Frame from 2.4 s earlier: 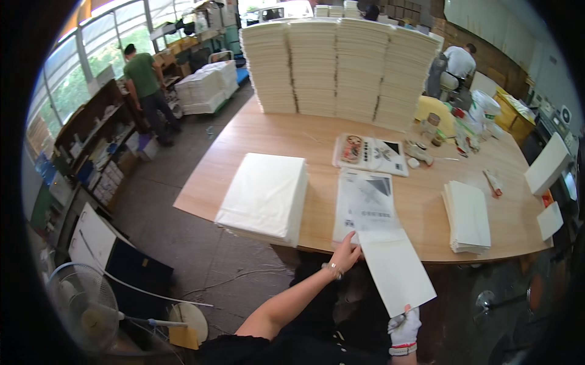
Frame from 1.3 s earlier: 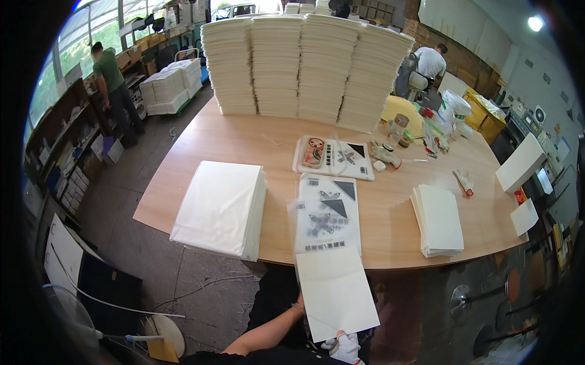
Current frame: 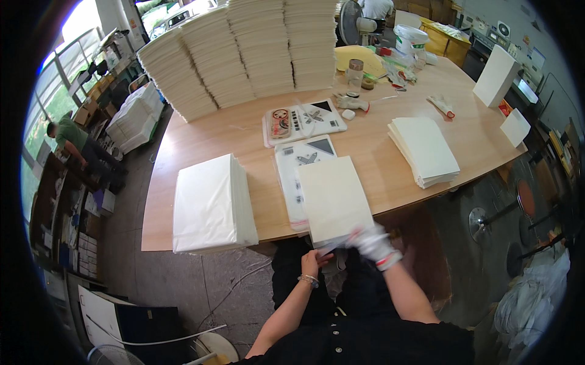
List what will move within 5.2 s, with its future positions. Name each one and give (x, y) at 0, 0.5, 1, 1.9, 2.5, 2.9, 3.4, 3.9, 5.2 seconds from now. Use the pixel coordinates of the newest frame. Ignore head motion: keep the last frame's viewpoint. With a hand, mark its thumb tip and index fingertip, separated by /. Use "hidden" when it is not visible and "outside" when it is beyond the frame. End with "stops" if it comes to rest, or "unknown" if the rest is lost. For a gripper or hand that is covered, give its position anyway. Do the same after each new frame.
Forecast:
cream paper sheets: (335, 199) (338, 200) (332, 202) (213, 184) (204, 203) stops
clear printed plastic bag: (335, 202) (339, 207) (331, 201) (213, 184) (204, 203) stops
cream paper sheets: (426, 147) (426, 147) (426, 147) (426, 147) (426, 147) (426, 147) (436, 147) (365, 232) (322, 162)
clear printed plastic bag: (308, 180) (308, 180) (308, 180) (308, 180) (308, 180) (308, 180) (308, 180) (317, 177) (312, 151)
left hand: (315, 249)/(323, 252) (308, 252)/(308, 240) (316, 237)/(311, 238) (187, 226)/(184, 216) (154, 238)/(146, 227) (294, 228)/(297, 222) (306, 206)/(305, 204) (302, 209)/(300, 210) (312, 210)/(306, 203)
right hand: (353, 241)/(357, 243) (401, 252)/(402, 243) (369, 221)/(375, 222) (262, 212)/(253, 206) (394, 202)/(389, 205) (445, 181)/(441, 181) (448, 177)/(447, 174) (397, 255)/(391, 251) (369, 189)/(368, 187)

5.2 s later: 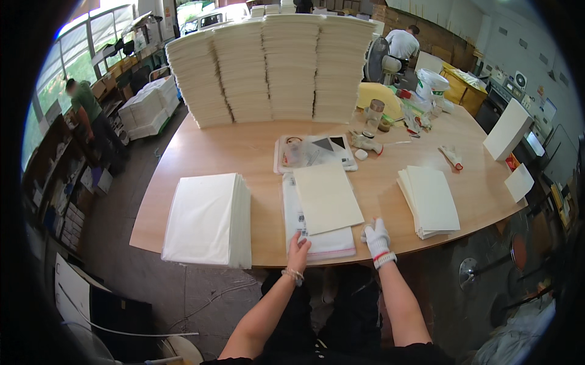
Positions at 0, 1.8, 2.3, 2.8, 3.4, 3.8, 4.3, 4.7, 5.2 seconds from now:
cream paper sheets: (327, 197) (347, 269) (342, 233) (338, 234) (344, 239) (338, 238) (224, 204) (202, 215) (201, 216)
clear printed plastic bag: (320, 185) (339, 237) (343, 238) (338, 239) (345, 239) (339, 238) (224, 204) (202, 215) (201, 216)
left hand: (309, 243)/(303, 234) (342, 281)/(342, 274) (317, 277)/(319, 275) (302, 279)/(309, 281) (308, 283)/(304, 280) (297, 263)/(299, 269) (180, 243)/(178, 230) (162, 241)/(161, 232) (210, 261)/(208, 249)
right hand: (368, 230)/(367, 228) (365, 307)/(362, 306) (345, 288)/(341, 287) (395, 258)/(393, 261) (369, 278)/(369, 277) (365, 262)/(369, 260) (268, 243)/(262, 235) (250, 241)/(242, 240) (428, 233)/(429, 231)

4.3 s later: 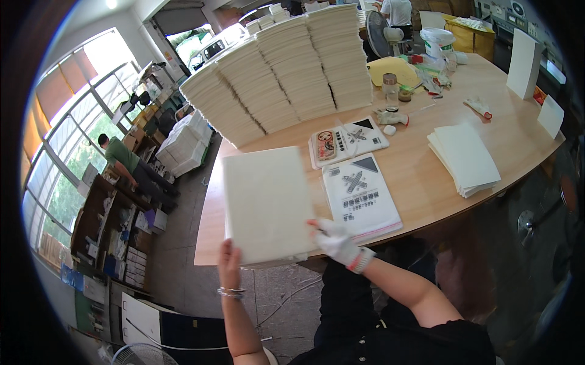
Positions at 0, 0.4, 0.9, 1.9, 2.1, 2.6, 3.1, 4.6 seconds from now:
cream paper sheets: (269, 204) (254, 220) stops
clear printed plastic bag: (269, 204) (254, 220) stops
cream paper sheets: (467, 157) (467, 157) (467, 157) (476, 146) (458, 168) (402, 247) (402, 249) (382, 231)
clear printed plastic bag: (360, 196) (360, 196) (360, 196) (360, 196) (360, 196) (360, 193) (364, 199) (378, 220)
left hand: (237, 247)/(234, 238) (223, 253)/(221, 245) (265, 257)/(261, 246) (355, 226)/(354, 224) (351, 221)/(350, 220) (351, 222)/(349, 222) (391, 241)/(388, 235) (389, 270)/(392, 266)
right hand: (315, 231)/(310, 226) (301, 234)/(294, 235) (472, 190)/(473, 188) (483, 166)/(482, 169) (477, 213)/(473, 212) (426, 280)/(421, 283) (417, 286)/(412, 295) (389, 276)/(384, 272)

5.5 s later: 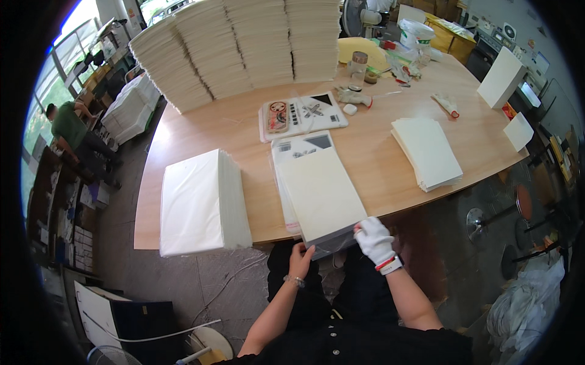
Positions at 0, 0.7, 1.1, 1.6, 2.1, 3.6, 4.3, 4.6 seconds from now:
cream paper sheets: (324, 193) (324, 195) (318, 199) (318, 198) (324, 204) (191, 201) stops
clear printed plastic bag: (324, 198) (324, 200) (317, 201) (318, 200) (324, 204) (191, 201) stops
cream paper sheets: (429, 151) (429, 151) (429, 151) (429, 151) (429, 151) (428, 150) (358, 249) (360, 239)
left hand: (313, 247)/(306, 244) (303, 250)/(310, 248) (298, 249)/(305, 248) (301, 253)/(303, 246) (289, 239)/(295, 243) (296, 228)/(299, 220) (297, 202)/(297, 197) (299, 204)/(302, 207)
right hand: (358, 230)/(359, 227) (330, 246)/(334, 241) (397, 205)/(397, 209) (361, 232)/(361, 229) (361, 222)/(365, 222) (449, 181)/(444, 179) (405, 256)/(395, 248) (390, 262)/(388, 263)

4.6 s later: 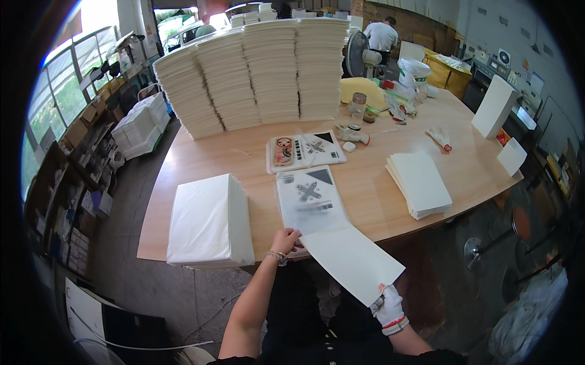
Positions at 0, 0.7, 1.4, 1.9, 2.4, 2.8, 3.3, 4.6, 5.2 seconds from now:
cream paper sheets: (353, 262) (340, 265) (331, 223) (330, 226) (327, 230) (321, 234) (195, 218) stops
clear printed plastic bag: (312, 204) (327, 225) (331, 227) (331, 230) (328, 230) (322, 234) (195, 218) stops
cream paper sheets: (421, 182) (421, 182) (421, 182) (421, 182) (421, 182) (421, 182) (421, 182) (417, 188) (352, 258)
left hand: (297, 231)/(300, 235) (344, 277)/(342, 272) (309, 273)/(318, 277) (295, 277)/(295, 268) (301, 264)/(298, 271) (303, 259)/(299, 256) (167, 254)/(163, 240) (298, 231)/(298, 230) (299, 228)/(300, 230)
right hand: (382, 284)/(380, 284) (355, 301)/(348, 297) (313, 277)/(317, 274) (395, 281)/(394, 277) (359, 251)/(364, 253) (351, 262)/(352, 251) (220, 243)/(219, 239) (434, 217)/(432, 213) (380, 284)/(376, 284)

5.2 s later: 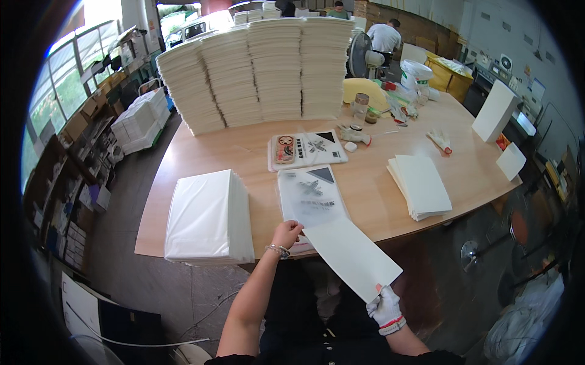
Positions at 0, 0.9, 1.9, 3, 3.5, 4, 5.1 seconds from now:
cream paper sheets: (353, 257) (327, 255) (325, 225) (321, 230) (303, 225) (200, 211) (213, 208)
clear printed plastic bag: (313, 200) (312, 206) (325, 228) (321, 230) (303, 225) (200, 211) (213, 208)
left hand: (300, 226)/(301, 229) (329, 267)/(331, 264) (307, 276)/(314, 277) (292, 262)/(292, 269) (273, 261)/(267, 258) (162, 242)/(156, 231) (276, 262)/(281, 260)
right hand: (380, 284)/(376, 284) (347, 288)/(343, 289) (314, 277)/(317, 275) (355, 249)/(360, 250) (334, 263)/(329, 253) (237, 235)/(233, 228) (414, 215)/(420, 209)

